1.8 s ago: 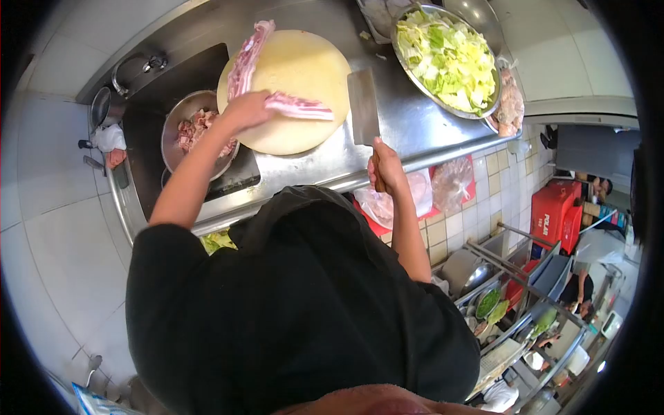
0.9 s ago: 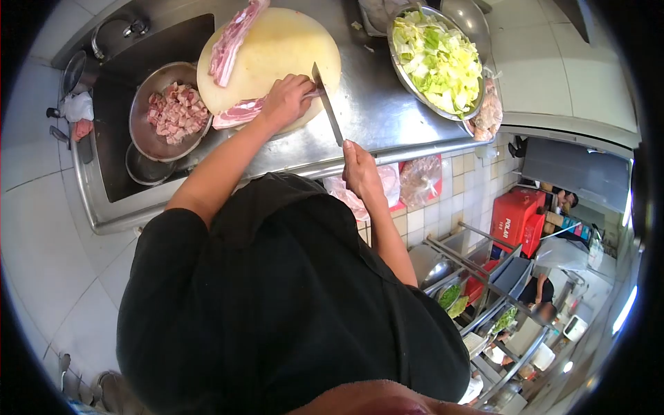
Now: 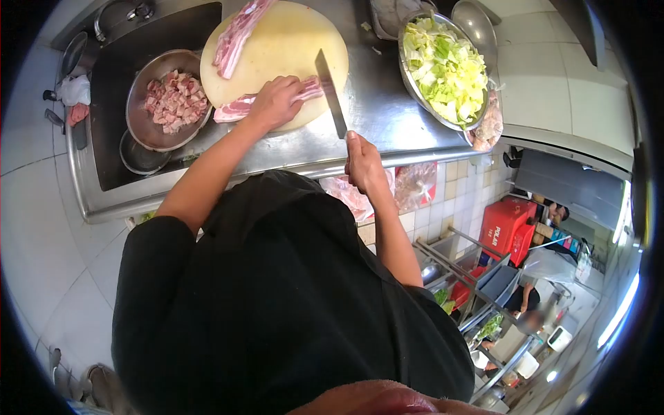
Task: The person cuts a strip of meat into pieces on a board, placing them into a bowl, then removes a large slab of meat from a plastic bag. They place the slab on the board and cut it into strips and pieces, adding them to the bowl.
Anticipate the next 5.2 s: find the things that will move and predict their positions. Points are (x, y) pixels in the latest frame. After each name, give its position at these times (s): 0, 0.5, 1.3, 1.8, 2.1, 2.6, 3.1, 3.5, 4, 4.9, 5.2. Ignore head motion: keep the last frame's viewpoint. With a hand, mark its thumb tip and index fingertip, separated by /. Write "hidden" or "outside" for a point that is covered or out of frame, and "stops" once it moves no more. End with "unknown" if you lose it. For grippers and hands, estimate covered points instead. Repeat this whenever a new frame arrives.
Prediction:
steel cleaver with wooden handle: (333, 104) (325, 116) (311, 107) (292, 85) (310, 116) (274, 87) (318, 115) (305, 122) (289, 93) (271, 87) (305, 142)
pork belly strip: (268, 100) (262, 103) (259, 102) (254, 105) (253, 106) (247, 108) (256, 107) (263, 113) (268, 111) (264, 112) (260, 107)
left hand: (298, 103)/(301, 88) (300, 102)/(302, 88) (288, 107)/(292, 93) (289, 105)/(290, 96) (269, 114)/(274, 100) (274, 112)/(277, 101) (266, 117)/(265, 94) (282, 115)/(284, 98) (280, 114)/(283, 101) (274, 115)/(271, 105) (265, 115)/(263, 102)
right hand: (351, 133)/(343, 144) (343, 146)/(340, 153) (332, 137)/(329, 149) (311, 115)/(312, 125) (327, 145)/(324, 162) (292, 117)/(295, 127) (338, 139)/(330, 153) (324, 150)/(321, 162) (307, 117)/(308, 127) (288, 114)/(292, 127) (327, 167)/(323, 184)

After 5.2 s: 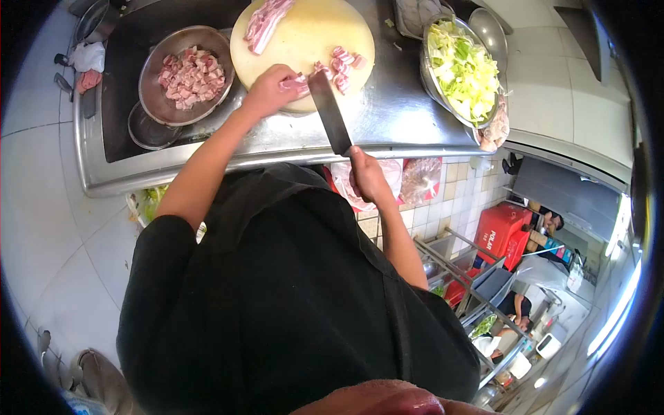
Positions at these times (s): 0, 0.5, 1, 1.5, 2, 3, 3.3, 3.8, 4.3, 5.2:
steel cleaver with wooden handle: (333, 122) (312, 110) (309, 95) (306, 102) (294, 79) (366, 98) (336, 107) (224, 82) (395, 73) (359, 79)
pork belly strip: (292, 84) (285, 93) (283, 91) (279, 89) (284, 90) hidden hidden hidden hidden hidden
thick pork belly strip: (267, 19) (267, 19) (267, 19) (267, 19) (267, 19) (267, 19) (267, 19) (267, 19) (267, 19) (285, 4)
bunch of diced pork pieces: (338, 66) (338, 66) (338, 66) (338, 66) (338, 66) (339, 66) (328, 63) (180, 62) hidden hidden
left hand: (295, 92)/(294, 80) (289, 99)/(292, 85) (289, 94)/(290, 80) (282, 96)/(282, 83) (285, 94)/(286, 85) (352, 84)/(340, 50) (342, 79)/(332, 50) (194, 58)/(175, 53) (350, 76)/(361, 62) (287, 11)/outside
right hand: (354, 148)/(346, 165) (331, 140)/(329, 148) (329, 119)/(325, 135) (330, 132)/(326, 144) (313, 107)/(313, 122) (384, 117)/(360, 126) (359, 120)/(336, 134) (243, 114)/(254, 116) (378, 109)/(378, 112) (351, 118)/(357, 115)

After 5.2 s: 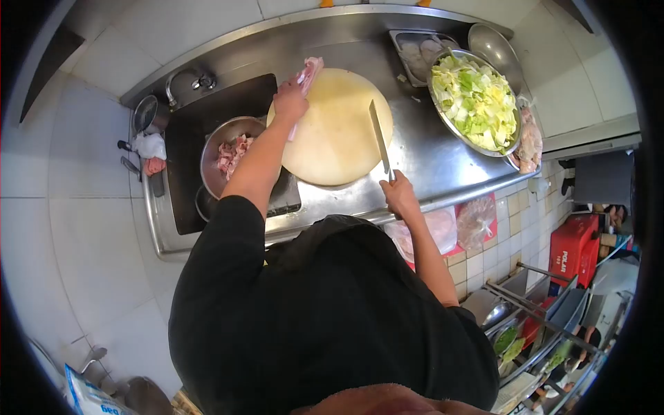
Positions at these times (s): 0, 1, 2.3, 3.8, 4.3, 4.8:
steel cleaver with wooden handle: (382, 144) (390, 149) (360, 127) (360, 154) (330, 111) (382, 114)
thick pork belly strip: (300, 93) (330, 146) (322, 149) (319, 149) (308, 153) (301, 145)
left hand: (307, 97)/(293, 78) (329, 149)/(326, 129) (355, 146)/(358, 135) (341, 152)/(343, 140) (340, 156)/(344, 144) (357, 135)/(353, 122)
right hand: (382, 183)/(389, 177) (385, 187)/(389, 183) (375, 145)/(375, 158) (380, 176)/(379, 196) (345, 125)/(347, 141) (400, 132)/(394, 158)

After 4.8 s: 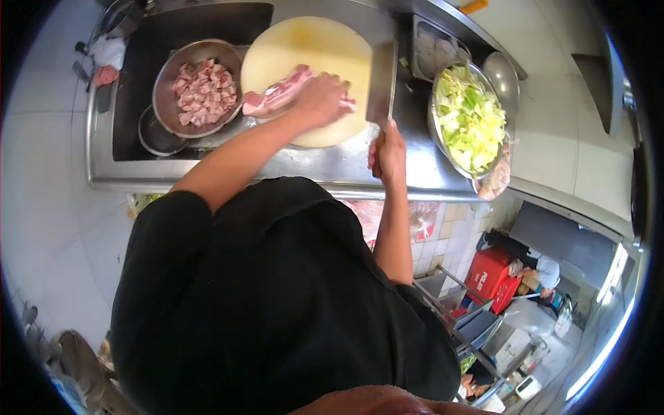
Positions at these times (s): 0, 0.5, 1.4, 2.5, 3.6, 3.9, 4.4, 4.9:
steel cleaver with wooden handle: (382, 93) (374, 129) (375, 124) (376, 124) (376, 126) (375, 128) (355, 136) (341, 149)
thick pork belly strip: (279, 92) (279, 92) (300, 94) (331, 100) (311, 116) (308, 128) (304, 117) (301, 119)
pork belly end piece: (344, 103) (307, 110) hidden hidden hidden hidden hidden hidden
left hand: (344, 103)/(344, 87) (313, 120)/(311, 106) (307, 97)/(301, 77) (318, 103)/(334, 91) (311, 136)/(329, 111) (314, 142)/(327, 120) (323, 124)/(329, 113) (322, 127)/(329, 117)
right hand: (394, 120)/(376, 142) (382, 153)/(368, 173) (377, 152)/(362, 158) (377, 153)/(363, 154) (376, 154)/(362, 155) (375, 153)/(359, 165) (361, 171)/(351, 169) (350, 182)/(340, 189)

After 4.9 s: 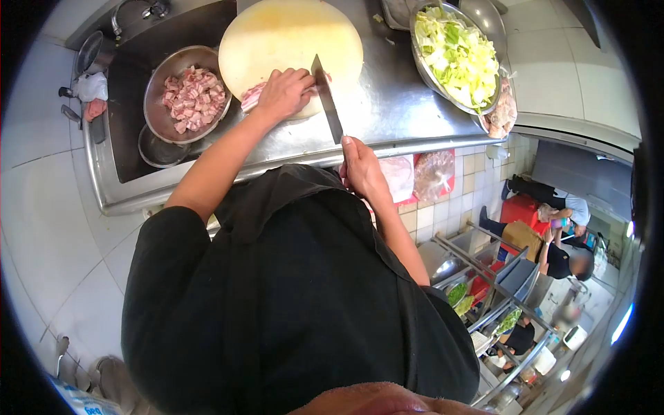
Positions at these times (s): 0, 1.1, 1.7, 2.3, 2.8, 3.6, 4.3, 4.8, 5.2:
steel cleaver with wooden handle: (330, 108) (369, 93) (361, 100) (348, 93) (339, 76) (352, 58) (364, 92) (361, 88) (358, 88)
thick pork belly strip: (284, 90) (256, 73) (256, 73) (256, 73) (256, 73) (256, 73) (256, 73) (258, 69) (291, 80)
small pork chunk: hidden (337, 76) (335, 76) (332, 80) (331, 81) (326, 49) hidden hidden hidden
left hand: (308, 94)/(312, 82) (321, 81)/(339, 67) (330, 82)/(332, 74) (332, 86)/(333, 77) (329, 87)/(331, 78) (303, 67)/(292, 67) (243, 55)/(241, 46) (273, 74)/(266, 54) (299, 85)/(299, 62)
right hand: (346, 137)/(340, 148) (381, 120)/(370, 140) (371, 127)/(358, 141) (367, 122)/(357, 133) (355, 103)/(352, 116) (371, 88)/(366, 89) (374, 119)/(362, 134) (368, 116)/(359, 118) (372, 115)/(362, 133)

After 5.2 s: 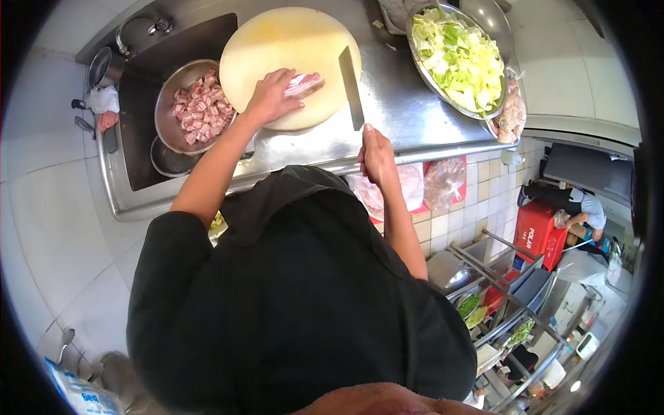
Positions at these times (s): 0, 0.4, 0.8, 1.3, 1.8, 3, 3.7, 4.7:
steel cleaver with wooden handle: (354, 98) (324, 95) (326, 98) (327, 99) (315, 87) (337, 89) (312, 58) (360, 67)
thick pork belly strip: (288, 92) (284, 91) (286, 90) (283, 91) (282, 91) (258, 97) stops
small pork chunk: hidden hidden hidden hidden (314, 77) (322, 82) (319, 81) (318, 61)
left hand: (297, 97)/(296, 74) (302, 91)/(304, 76) (301, 92)/(304, 79) (301, 93)/(303, 78) (301, 91)/(303, 78) (320, 91)/(317, 80) (320, 86)/(317, 81) (324, 77)/(322, 72)
right hand: (368, 124)/(360, 143) (343, 121)/(340, 131) (345, 124)/(342, 136) (350, 126)/(347, 139) (334, 108)/(334, 114) (355, 117)/(349, 127) (329, 77)/(330, 88) (375, 89)/(365, 115)

